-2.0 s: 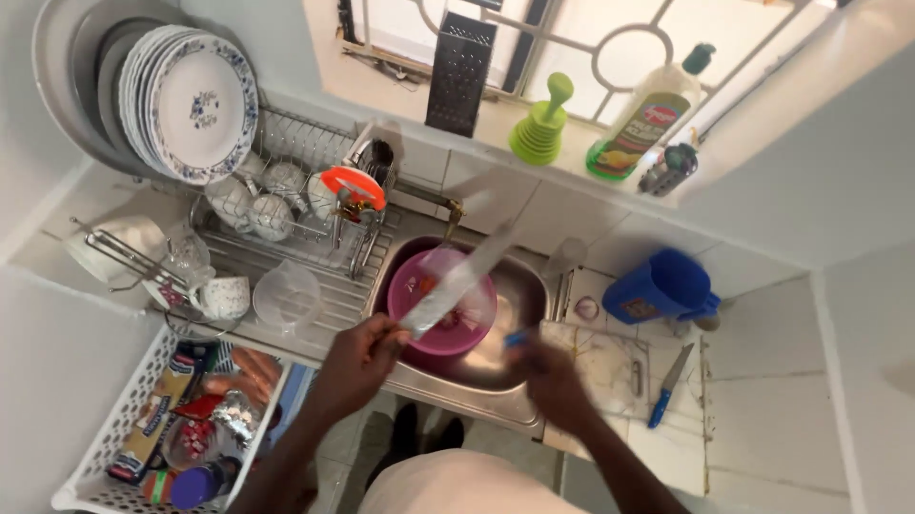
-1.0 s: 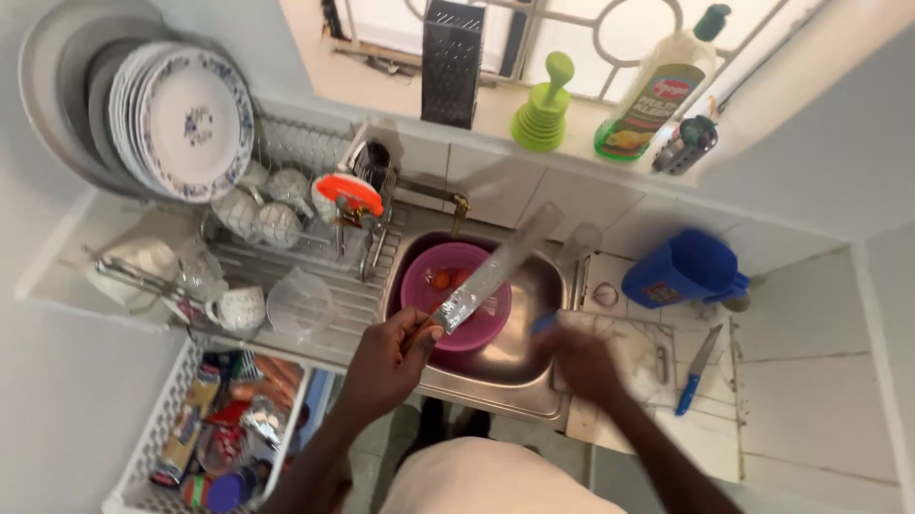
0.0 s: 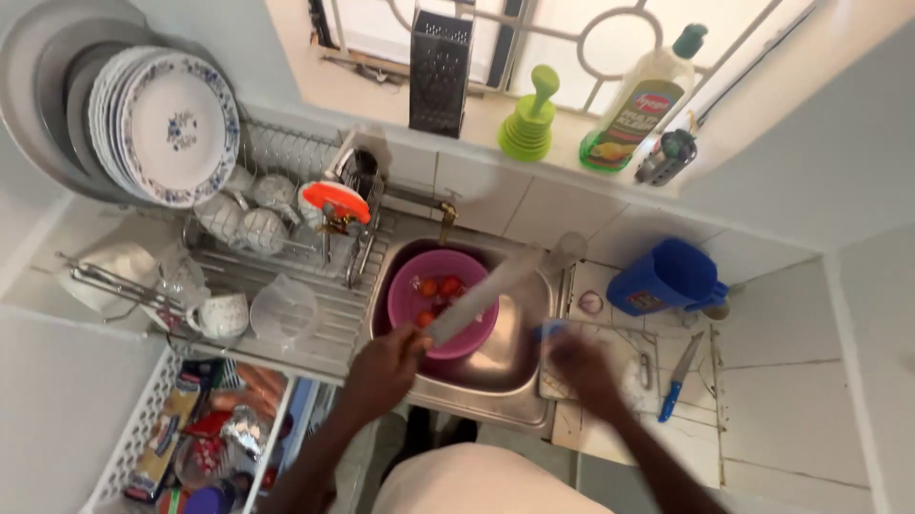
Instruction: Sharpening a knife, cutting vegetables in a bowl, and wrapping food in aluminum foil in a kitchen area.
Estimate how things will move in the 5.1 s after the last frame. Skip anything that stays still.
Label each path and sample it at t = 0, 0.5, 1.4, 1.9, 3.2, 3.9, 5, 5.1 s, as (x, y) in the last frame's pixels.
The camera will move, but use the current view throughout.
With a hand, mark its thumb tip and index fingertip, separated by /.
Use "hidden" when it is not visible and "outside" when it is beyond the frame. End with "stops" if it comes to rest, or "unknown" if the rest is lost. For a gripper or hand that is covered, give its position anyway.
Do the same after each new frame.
large knife with wooden handle: (465, 310) (481, 288) (465, 304) (483, 296) (459, 314) (463, 308) (475, 296) (468, 297)
knife with thick blue handle: (543, 327) (543, 318) (582, 259) (481, 348) (575, 280) (565, 286) (485, 316) (484, 327)
left hand: (428, 344)/(416, 354) (447, 339)/(443, 344) (427, 358)/(431, 358) (430, 351)/(435, 349) (424, 362)/(411, 378) (434, 347)/(427, 361) (433, 339)/(431, 343) (429, 340)/(423, 342)
right hand: (564, 343)/(566, 346) (558, 336)/(555, 332) (576, 300)/(571, 308) (524, 361)/(528, 379) (570, 326)/(559, 317) (564, 328)/(549, 326) (523, 345)/(517, 345) (509, 347)/(512, 367)

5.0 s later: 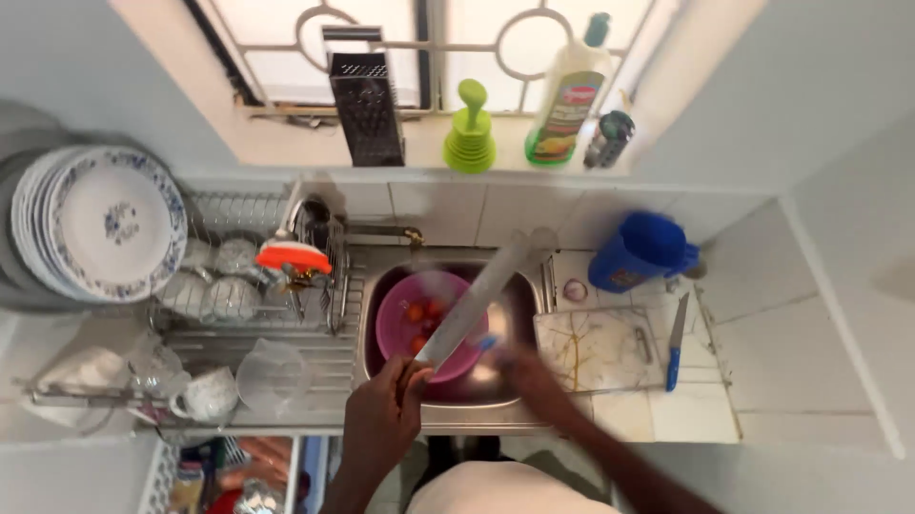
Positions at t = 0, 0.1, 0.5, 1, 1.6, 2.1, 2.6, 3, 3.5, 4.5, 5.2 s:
large knife with wooden handle: (457, 321) (452, 323) (439, 324) (429, 330) (407, 328) (434, 331) (429, 340) (395, 309) (439, 302) (454, 332) (520, 304)
knife with thick blue handle: (475, 333) (475, 345) (551, 295) (543, 281) (559, 290) (468, 373) (451, 345) (465, 343) (408, 365) (442, 332) (430, 342)
left hand: (423, 374)/(422, 377) (420, 374)/(415, 376) (410, 376)/(410, 382) (402, 386)/(403, 390) (384, 379)/(378, 386) (393, 390)/(387, 405) (398, 392)/(391, 393) (410, 377)/(405, 363) (442, 383)/(444, 360) (435, 367)/(431, 363) (428, 377)/(424, 379)
right hand: (518, 355)/(511, 356) (503, 361)/(510, 380) (543, 335)/(535, 339) (552, 330)/(550, 348) (554, 333)/(542, 341) (508, 376)/(511, 385) (486, 369)/(485, 374) (494, 372)/(493, 379) (452, 371)/(445, 354) (480, 373)/(489, 393) (534, 347)/(551, 366)

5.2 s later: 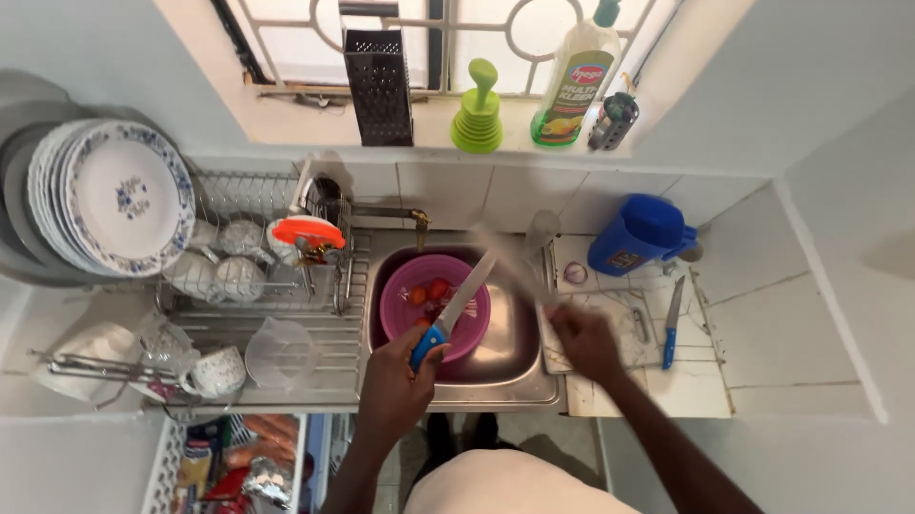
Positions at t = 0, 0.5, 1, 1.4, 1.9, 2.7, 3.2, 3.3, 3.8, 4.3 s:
large knife with wooden handle: (532, 287) (494, 301) (491, 333) (544, 284) (552, 278) (537, 285) (552, 259) (517, 297) (562, 268) (533, 275)
knife with thick blue handle: (448, 317) (446, 327) (467, 320) (460, 326) (468, 331) (463, 326) (460, 321) (469, 326) (451, 318) (456, 311)
left hand: (446, 350)/(440, 354) (438, 351)/(430, 350) (461, 354)/(447, 364) (461, 357)/(455, 355) (463, 353)/(458, 348) (457, 352)/(453, 340) (460, 351)/(450, 357) (463, 352)/(457, 353) (444, 346)/(435, 352) (455, 343)/(451, 338)
right hand: (545, 328)/(560, 348) (536, 339)/(535, 352) (554, 347)/(539, 351) (564, 330)/(583, 352) (563, 313)/(560, 327) (554, 327)/(555, 336) (563, 316)/(567, 324) (552, 325)/(553, 335) (577, 322)/(574, 333) (555, 321)/(559, 334)

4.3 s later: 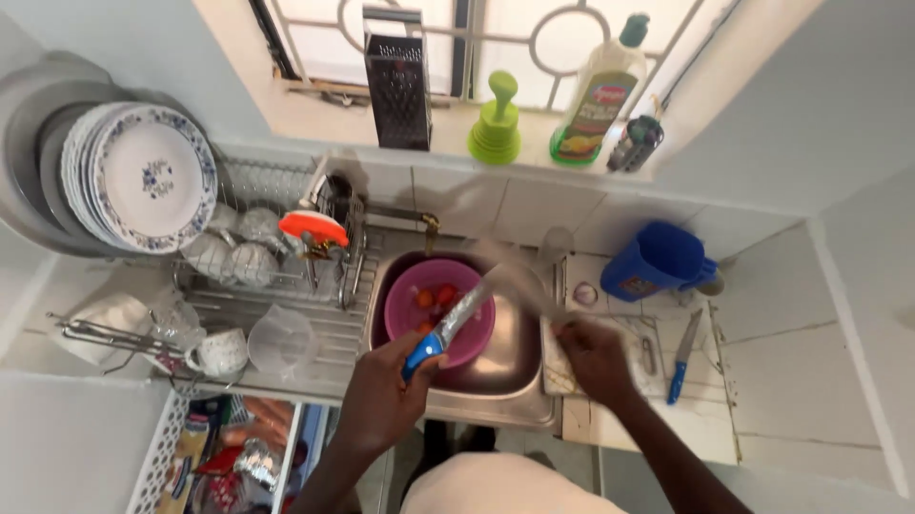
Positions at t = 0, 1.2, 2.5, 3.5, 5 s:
large knife with wooden handle: (532, 296) (490, 342) (508, 336) (463, 367) hidden
knife with thick blue handle: (448, 327) (446, 319) (410, 376) (407, 355) (595, 344)
left hand: (443, 360)/(442, 353) (442, 349)/(427, 366) (416, 392)/(418, 402) (418, 358)/(419, 363) (492, 384)/(488, 385)
right hand: (552, 343)/(556, 357) (542, 361)/(530, 367) (508, 368)/(512, 369) (436, 311)/(434, 326) (595, 369)/(602, 355)

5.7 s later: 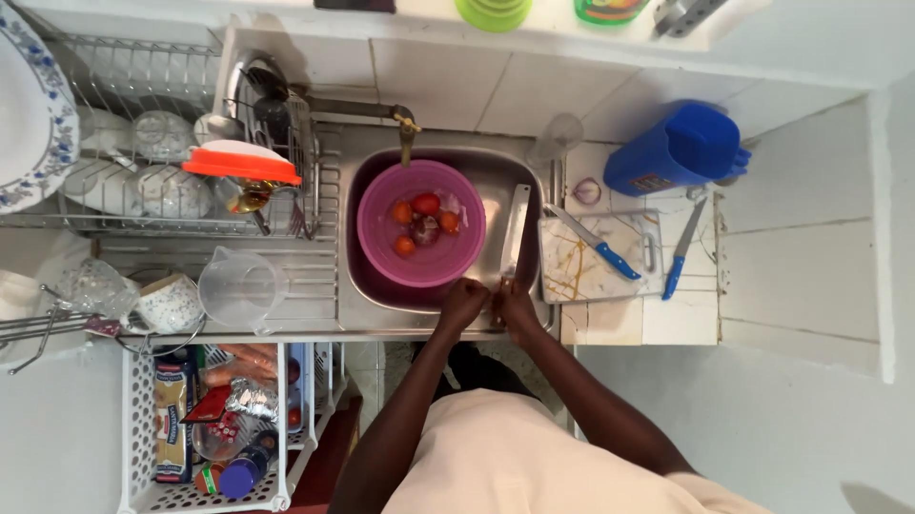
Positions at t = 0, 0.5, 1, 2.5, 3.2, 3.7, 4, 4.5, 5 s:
large knife with wooden handle: (512, 250) (384, 279) (405, 256) (483, 252) (465, 258) (460, 254) (401, 282) (400, 286) (463, 221)
left hand: (492, 292)/(485, 289) (402, 306)/(400, 305) (427, 279)/(423, 279) (460, 246)/(457, 247) (482, 267)/(475, 267) (454, 294)/(442, 279) (424, 287)/(417, 293) (416, 292)/(411, 291) (488, 226)/(482, 234)
right hand: (498, 283)/(492, 287) (431, 259)/(433, 257) (435, 217)/(431, 230) (510, 287)/(524, 276) (497, 301)/(510, 288) (483, 299)/(492, 290) (446, 266)/(444, 264) (414, 219)/(413, 238) (492, 249)/(507, 231)

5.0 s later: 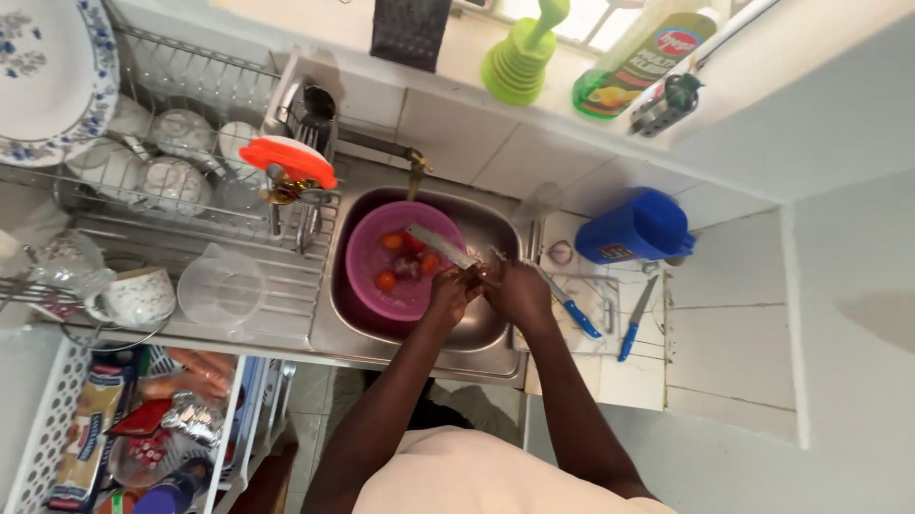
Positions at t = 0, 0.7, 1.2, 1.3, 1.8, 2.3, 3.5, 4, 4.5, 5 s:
large knife with wooden handle: (457, 257) (558, 286) (594, 305) (612, 313) (649, 363) (660, 339) stops
left hand: (481, 263)/(475, 270) (403, 236)/(395, 227) (479, 317)/(465, 277) (503, 324)/(489, 294) (521, 316)/(512, 291) (521, 318)/(509, 296) (428, 350)/(424, 339) (352, 366)/(349, 355) (398, 365)/(399, 357) (427, 331)/(414, 269)
right hand: (484, 282)/(498, 270) (558, 306)/(566, 322) (606, 331)/(611, 336) (615, 334)/(620, 345) (641, 397)/(655, 392) (639, 345)/(654, 342) unknown

